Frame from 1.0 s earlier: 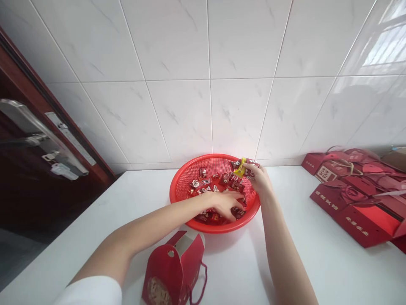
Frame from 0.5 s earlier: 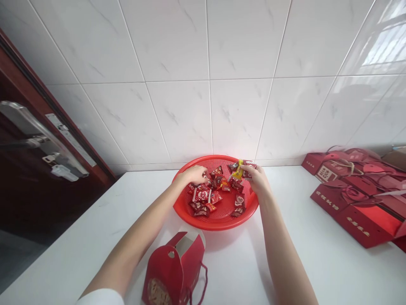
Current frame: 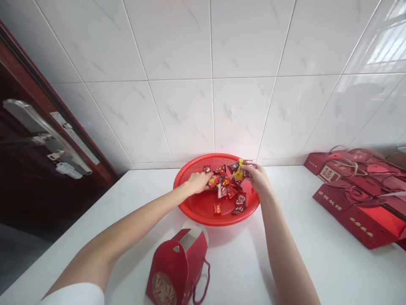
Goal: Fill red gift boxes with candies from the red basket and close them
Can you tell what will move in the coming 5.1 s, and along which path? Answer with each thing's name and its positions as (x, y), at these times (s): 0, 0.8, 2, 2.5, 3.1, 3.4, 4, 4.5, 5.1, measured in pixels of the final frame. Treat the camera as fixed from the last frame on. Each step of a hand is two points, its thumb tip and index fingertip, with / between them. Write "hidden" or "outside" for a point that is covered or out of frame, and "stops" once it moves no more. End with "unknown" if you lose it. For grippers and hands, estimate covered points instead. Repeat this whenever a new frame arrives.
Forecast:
small red candy with gold lettering: (217, 208) (217, 208) (216, 175) (213, 166) (213, 167) (211, 164) (213, 174) (214, 184) (210, 170)
left hand: (208, 189)/(212, 177) (214, 211)/(224, 205) (219, 178)/(222, 173) (214, 169)/(216, 163) (215, 170)/(217, 165) (212, 167)/(214, 162) (217, 177)/(217, 175) (214, 189)/(211, 189) (213, 175)/(214, 170)

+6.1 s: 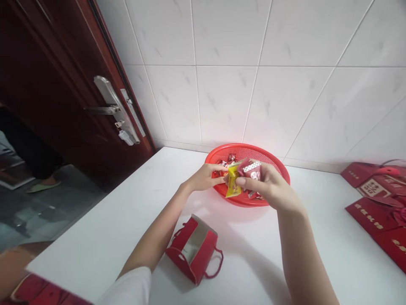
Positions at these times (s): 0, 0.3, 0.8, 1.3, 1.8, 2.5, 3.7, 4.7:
red gift box with cord handles: (193, 248) (193, 248) (211, 268) (231, 263) (201, 259) (192, 245) (226, 230) (229, 236)
handful of red and yellow wrapped candies: (244, 176) (200, 214) (217, 226) (240, 218) (240, 214) (233, 229) (265, 251) (223, 214)
small red candy with gold lettering: (224, 174) (208, 168) (197, 259) (236, 257) (226, 239) (210, 221) (221, 225) (219, 241)
left hand: (228, 180)/(230, 179) (210, 176)/(214, 169) (193, 280)/(211, 275) (235, 269)/(228, 265) (225, 251)/(221, 247) (207, 230)/(199, 225) (219, 232)/(222, 234) (218, 243)/(228, 219)
right hand: (234, 181)/(235, 177) (192, 232)/(191, 223) (216, 245)/(215, 240) (239, 230)/(238, 228) (235, 224)/(235, 220) (230, 248)/(229, 233) (244, 233)/(241, 221) (214, 217)/(219, 216)

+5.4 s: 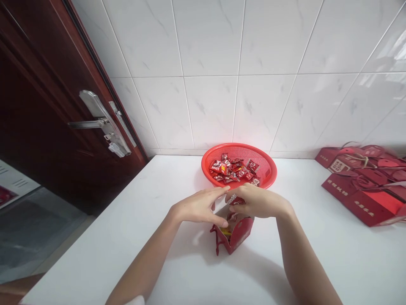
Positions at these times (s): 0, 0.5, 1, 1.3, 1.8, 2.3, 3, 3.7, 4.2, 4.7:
red gift box with cord handles: (233, 229) (233, 230) (232, 230) (232, 231) (232, 232) (239, 243) (234, 222) (238, 222) stops
handful of red and yellow wrapped candies: (234, 204) (233, 214) (231, 229) (231, 229) (231, 229) (231, 229) hidden hidden hidden hidden
left hand: (230, 227)/(235, 193) (229, 225)/(235, 199) (230, 223)/(234, 204) (229, 219)/(237, 205) (232, 219)/(237, 207) (231, 243)/(228, 240) (236, 210)/(230, 214) (232, 215)/(241, 204) (234, 209)/(235, 211) (239, 210)/(240, 212)
right hand: (234, 207)/(232, 213) (233, 212)/(232, 213) (234, 214)/(232, 214) (236, 210)/(229, 206) (247, 243)/(239, 247) (256, 270)/(249, 279) (243, 239)/(239, 235) (252, 225)/(250, 214) (251, 224)/(242, 219) (250, 223)/(248, 209)

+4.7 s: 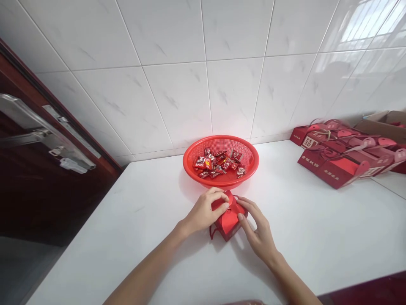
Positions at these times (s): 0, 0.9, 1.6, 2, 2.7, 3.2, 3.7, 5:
left hand: (228, 204)/(230, 205) (231, 210)/(231, 213) (230, 211)/(230, 212) (230, 209)/(231, 212) (230, 211)/(232, 212) (232, 217)/(233, 211) (226, 216)/(227, 211) (214, 225)/(211, 207)
right hand: (240, 213)/(236, 201) (238, 215)/(237, 208) (238, 215)/(237, 210) (238, 214)/(237, 209) (237, 214)/(237, 209) (237, 215)/(236, 211) (237, 212)/(239, 205) (227, 213)/(234, 214)

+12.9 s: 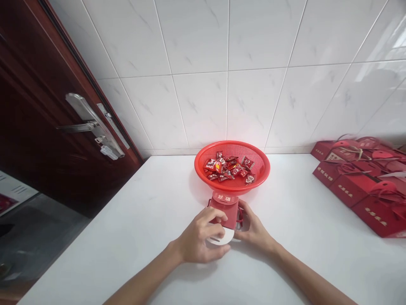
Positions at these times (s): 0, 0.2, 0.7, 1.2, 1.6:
left hand: (224, 237)/(219, 241) (223, 225)/(224, 233) (224, 222)/(220, 214) (225, 225)/(227, 198) (219, 227)/(222, 193)
right hand: (227, 232)/(230, 200) (227, 232)/(230, 200) (228, 234)/(229, 200) (235, 219)/(230, 208) (216, 218)/(217, 223)

